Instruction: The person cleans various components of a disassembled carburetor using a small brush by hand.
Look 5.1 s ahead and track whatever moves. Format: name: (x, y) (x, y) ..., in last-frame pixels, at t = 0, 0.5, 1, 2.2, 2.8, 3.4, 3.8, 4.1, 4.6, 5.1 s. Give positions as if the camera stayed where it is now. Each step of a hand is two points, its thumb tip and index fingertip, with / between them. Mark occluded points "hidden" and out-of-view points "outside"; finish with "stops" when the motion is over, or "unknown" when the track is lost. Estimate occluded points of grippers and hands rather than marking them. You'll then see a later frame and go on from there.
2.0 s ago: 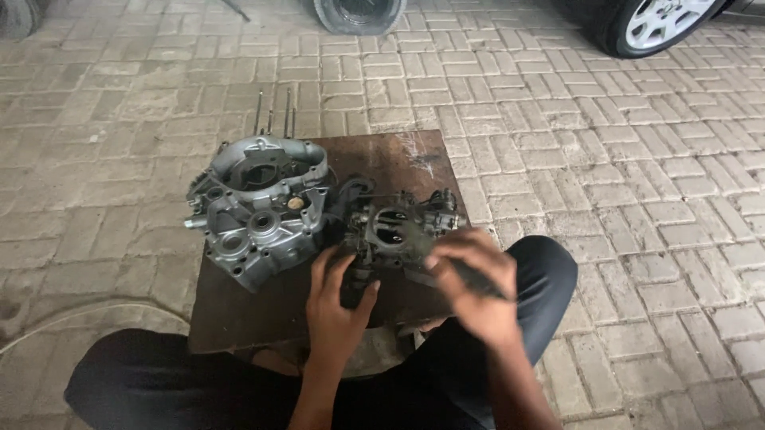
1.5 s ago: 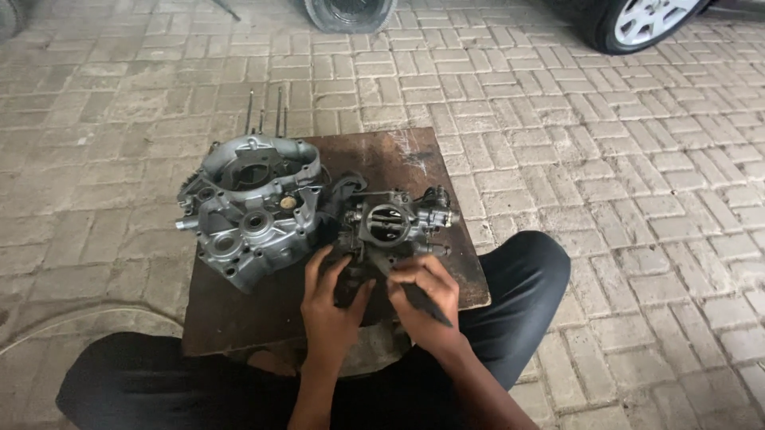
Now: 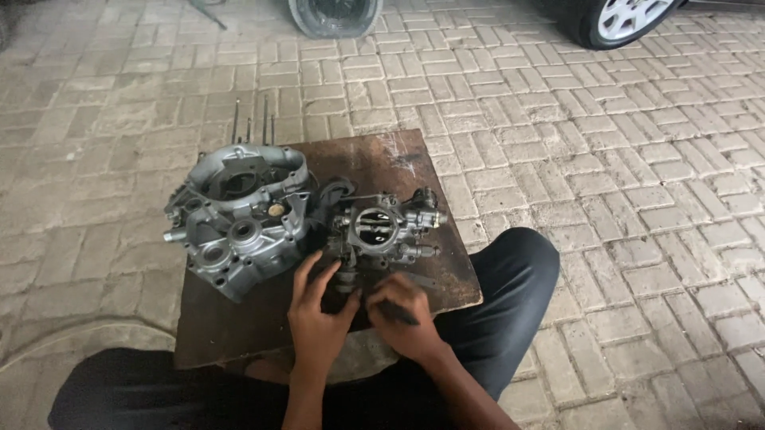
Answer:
small black-handled brush: (385, 305) (387, 304) (464, 249) (413, 267) (480, 261) (478, 265) (440, 261) (424, 282) (409, 289) (421, 272)
grey metal carburetor: (379, 236) (379, 236) (379, 236) (379, 236) (375, 231) (378, 215) stops
left hand: (356, 290)/(339, 263) (355, 289)/(340, 263) (354, 289)/(339, 262) (355, 288)/(340, 262) (356, 283)/(337, 260) (360, 251)/(340, 227) (365, 237)/(343, 212) (362, 235)/(343, 212) stops
right hand: (373, 305)/(367, 305) (375, 295)/(373, 297) (439, 241)/(443, 235) (396, 267)/(394, 264) (472, 252)/(467, 254) (464, 258)/(468, 258) (428, 257)/(432, 255) (413, 271)/(411, 271) (391, 284)/(391, 282) (411, 267)/(410, 265)

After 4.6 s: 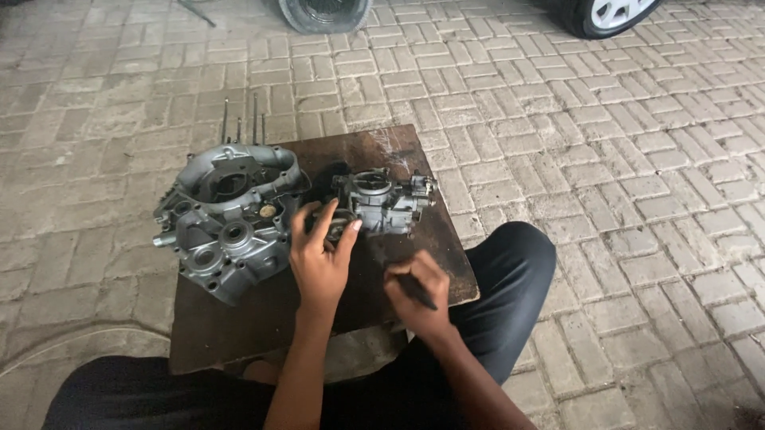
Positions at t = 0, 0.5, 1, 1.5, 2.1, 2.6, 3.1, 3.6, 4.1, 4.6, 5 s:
small black-handled brush: (406, 279) (418, 262) (410, 260) (376, 284) (439, 273) (393, 272) (419, 257) (424, 254) (436, 250) (430, 238) (402, 254)
grey metal carburetor: (375, 205) (375, 204) (374, 204) (376, 205) (373, 202) (377, 201) (377, 203) (376, 200) (382, 191) (379, 175) (380, 171)
left hand: (357, 224)/(335, 201) (357, 222)/(336, 201) (354, 223)/(332, 202) (357, 222)/(335, 201) (353, 220)/(333, 199) (355, 222)/(336, 200) (352, 222)/(332, 200) (353, 212)/(333, 193) (361, 186)/(338, 173) (352, 148)/(329, 136) (347, 150)/(330, 130)
right hand: (388, 275)/(388, 273) (408, 258)/(406, 256) (400, 261)/(401, 260) (355, 272)/(348, 268) (425, 270)/(425, 264) (375, 271)/(376, 266) (405, 258)/(407, 253) (411, 250)/(414, 249) (426, 245)/(430, 244) (430, 237)/(430, 236) (397, 253)/(398, 250)

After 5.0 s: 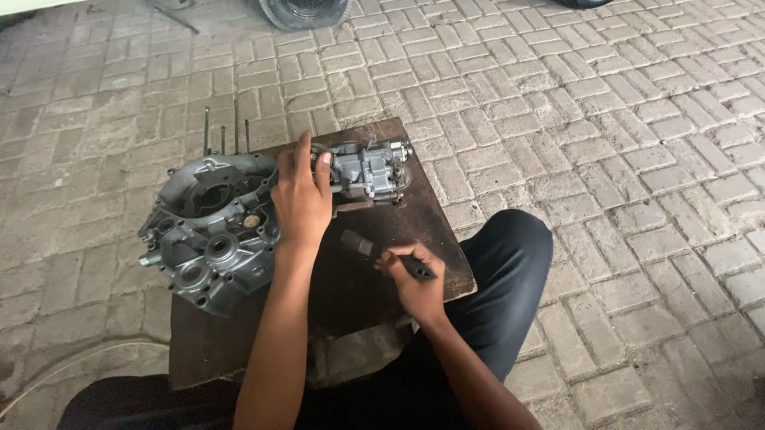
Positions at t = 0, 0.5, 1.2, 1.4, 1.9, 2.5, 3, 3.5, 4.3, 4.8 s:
small black-handled brush: (388, 256) (409, 255) (382, 251) (381, 245) (374, 254) (372, 246) (350, 248) (397, 242) (371, 242) (364, 246)
right hand: (383, 254)/(384, 252) (403, 252)/(405, 251) (377, 248)/(379, 247) (369, 244)/(370, 247) (360, 249)/(360, 252) (367, 250)/(366, 252) (339, 248)/(336, 249) (394, 245)/(392, 245) (364, 248)/(360, 245) (352, 253)/(350, 249)

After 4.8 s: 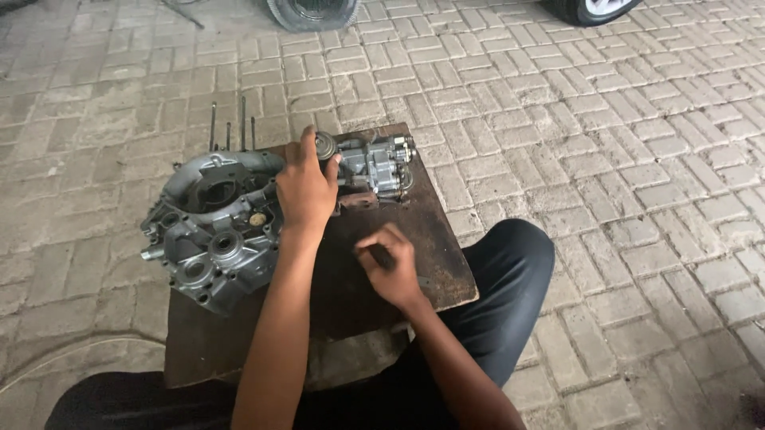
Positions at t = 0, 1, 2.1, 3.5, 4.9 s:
small black-handled brush: (373, 245) (420, 222) (438, 226) (445, 230) (393, 289)
grey metal carburetor: (363, 167) (365, 166) (363, 173) (369, 217) (383, 220)
left hand: (333, 153)/(308, 130) (338, 160)/(313, 133) (340, 166)/(316, 140) (362, 269)/(340, 246) (320, 212)/(330, 201)
right hand: (360, 251)/(358, 247) (417, 222)/(415, 218) (437, 223)/(436, 219) (431, 222)/(426, 218) (373, 289)/(372, 264)

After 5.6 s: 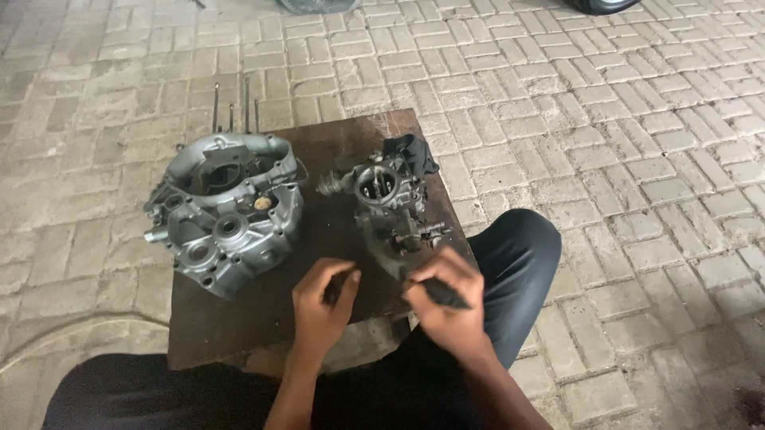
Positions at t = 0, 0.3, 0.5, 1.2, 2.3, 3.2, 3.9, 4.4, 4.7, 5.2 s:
small black-handled brush: (418, 279) (403, 293) (433, 288) (410, 304) (406, 307) (407, 283) (404, 286) (421, 280) (415, 286) (440, 261)
left hand: (358, 270)/(355, 268) (356, 260)/(359, 254) (357, 262)/(364, 270) (348, 260)/(357, 279) (349, 260)/(358, 273) (358, 263)/(355, 285) (354, 261)/(349, 290) (358, 263)/(355, 286) (359, 260)/(357, 286) (362, 259)/(367, 276)
right hand: (406, 281)/(410, 284) (395, 288)/(395, 290) (427, 279)/(422, 290) (402, 297)/(402, 309) (390, 307)/(395, 310) (400, 288)/(397, 287) (395, 285)/(393, 289) (410, 277)/(414, 278) (402, 285)/(407, 287) (432, 260)/(434, 265)

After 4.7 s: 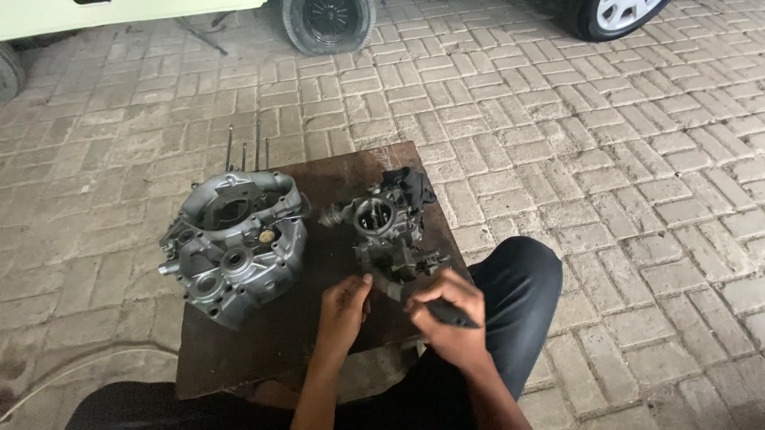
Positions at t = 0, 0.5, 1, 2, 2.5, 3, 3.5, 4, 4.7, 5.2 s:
small black-handled brush: (421, 302) (444, 278) (459, 253) (440, 279) (444, 248) (436, 262) (437, 261) (436, 275) (435, 267) (420, 275)
grey metal carburetor: (384, 234) (384, 234) (387, 233) (367, 238) (358, 238) (356, 240) (356, 239) (361, 237) stops
left hand: (369, 279)/(368, 304) (372, 278)/(377, 295) (376, 277)/(367, 302) (367, 284)/(352, 258) (356, 281)/(348, 257) (381, 283)/(347, 258) (369, 292)/(347, 258) (363, 290)/(345, 256) stops
right hand: (408, 302)/(413, 304) (436, 277)/(438, 282) (450, 249)/(445, 245) (428, 285)/(434, 279) (441, 239)/(443, 246) (433, 250)/(445, 264) (434, 247)/(441, 259) (428, 264)/(441, 278) (436, 254)/(448, 271) (407, 270)/(414, 280)

